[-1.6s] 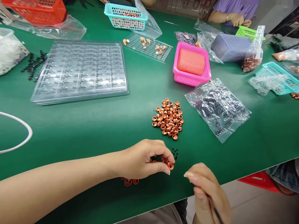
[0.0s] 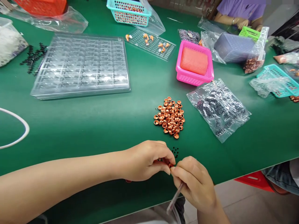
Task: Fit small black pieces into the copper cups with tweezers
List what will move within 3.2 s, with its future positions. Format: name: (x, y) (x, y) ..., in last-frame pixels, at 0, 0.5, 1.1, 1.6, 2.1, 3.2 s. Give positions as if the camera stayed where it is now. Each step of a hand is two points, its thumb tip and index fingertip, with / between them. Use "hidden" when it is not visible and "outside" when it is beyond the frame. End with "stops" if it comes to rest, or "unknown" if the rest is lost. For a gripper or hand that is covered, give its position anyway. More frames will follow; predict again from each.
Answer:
small copper cup: (170, 165) (174, 163) (169, 151) hidden hidden hidden
metal tweezers: (177, 195) (201, 192) (196, 190) (197, 177) (199, 178) (251, 166)
left hand: (137, 167)/(140, 169) (140, 170)/(141, 163) (135, 159)/(136, 154) (122, 159)/(126, 151) (121, 200)/(133, 178) (58, 127)/(66, 110)
right hand: (142, 174)/(136, 171) (151, 168)/(154, 166) (151, 166)/(153, 163) (151, 163)/(151, 161) (150, 167)/(148, 166) (175, 148)/(172, 140)

